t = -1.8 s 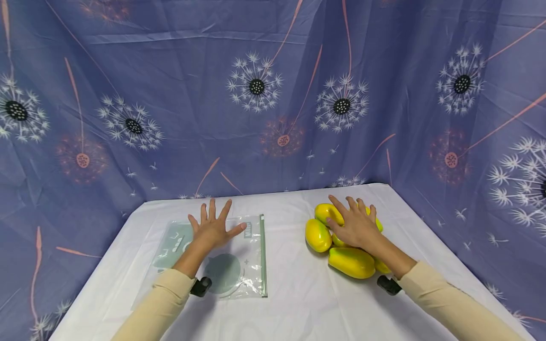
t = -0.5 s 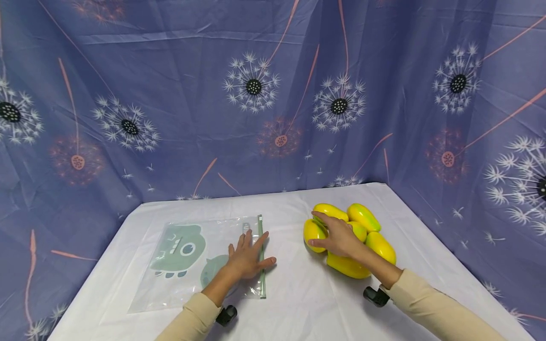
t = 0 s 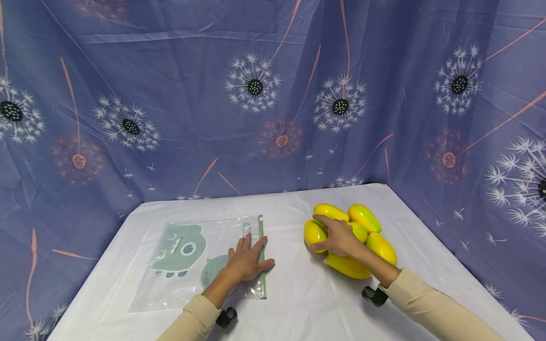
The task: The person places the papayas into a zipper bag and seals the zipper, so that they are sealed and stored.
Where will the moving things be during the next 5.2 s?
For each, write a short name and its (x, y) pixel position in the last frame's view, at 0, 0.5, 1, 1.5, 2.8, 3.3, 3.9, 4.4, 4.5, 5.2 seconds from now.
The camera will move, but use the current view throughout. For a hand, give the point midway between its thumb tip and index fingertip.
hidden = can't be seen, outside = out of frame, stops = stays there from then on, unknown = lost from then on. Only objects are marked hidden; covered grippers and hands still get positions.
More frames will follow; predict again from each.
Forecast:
clear zipper bag with green cartoon print: (205, 260) (205, 260) (206, 259) (204, 258) (210, 256) (211, 254) stops
yellow papaya: (316, 236) (314, 236) (313, 232) (310, 229) (291, 228) (280, 230) (277, 233) (273, 232) (272, 232) (267, 231)
left hand: (269, 251) (268, 251) (265, 248) (263, 247) (256, 235) (256, 232) (254, 229) (252, 228) (252, 227) (251, 223)
right hand: (313, 232) (313, 234) (312, 230) (309, 227) (293, 228) (284, 229) (283, 232) (278, 231) (277, 230) (272, 229)

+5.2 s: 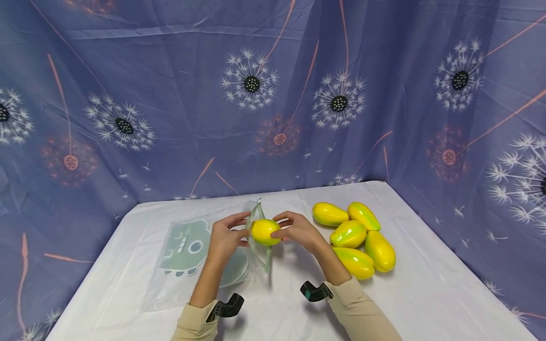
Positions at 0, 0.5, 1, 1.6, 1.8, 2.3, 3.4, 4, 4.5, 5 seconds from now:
yellow papaya: (265, 232) (262, 235) (255, 241) (250, 243) (248, 243) stops
right hand: (271, 229) (266, 232) (261, 238) (258, 242) (257, 244) (261, 235) (327, 229) (348, 252) (351, 263) (354, 264)

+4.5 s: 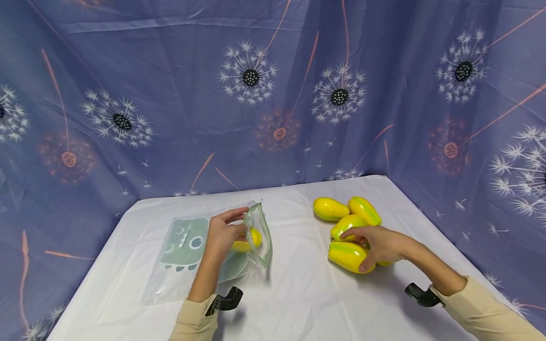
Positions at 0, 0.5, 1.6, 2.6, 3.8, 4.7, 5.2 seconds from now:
yellow papaya: (352, 257) (352, 258) (324, 239) (290, 228) (277, 230) (268, 238) (263, 240)
right hand: (352, 258) (355, 258) (327, 237) (292, 225) (279, 229) (271, 235) (267, 235)

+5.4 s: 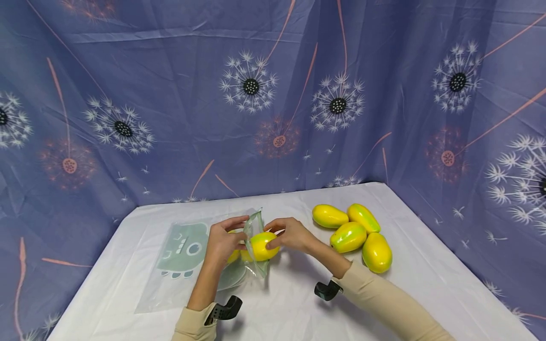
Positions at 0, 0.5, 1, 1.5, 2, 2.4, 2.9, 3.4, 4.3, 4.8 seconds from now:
yellow papaya: (260, 247) (256, 249) (251, 251) (248, 254) (244, 259) stops
right hand: (265, 241) (262, 243) (262, 245) (259, 250) (258, 252) (269, 243) (297, 230) (328, 225) (368, 232) (376, 246)

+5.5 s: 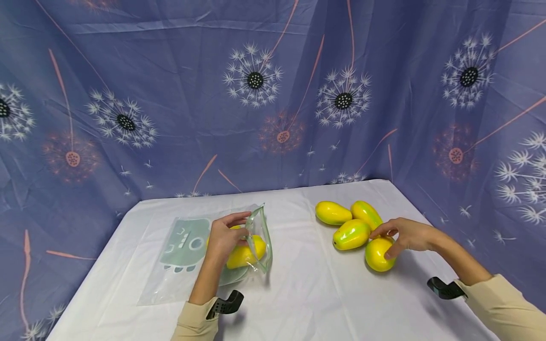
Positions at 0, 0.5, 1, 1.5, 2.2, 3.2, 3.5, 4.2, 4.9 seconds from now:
yellow papaya: (381, 253) (380, 253) (380, 244) (353, 231) (325, 231) (308, 229) (302, 230) (287, 238) (284, 241)
right hand: (381, 250) (379, 250) (379, 240) (352, 227) (321, 228) (306, 229) (301, 229) (284, 238) (281, 240)

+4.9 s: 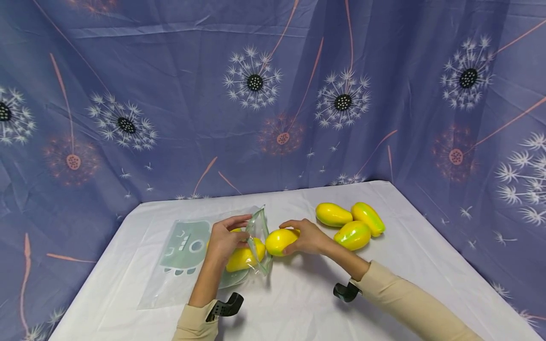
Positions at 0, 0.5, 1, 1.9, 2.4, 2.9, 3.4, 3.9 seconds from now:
yellow papaya: (284, 242) (282, 244) (277, 244) (268, 250) (266, 250) (261, 251) (255, 255) (251, 256)
right hand: (281, 242) (279, 244) (282, 244) (276, 250) (278, 249) (273, 250) (268, 251) (267, 253)

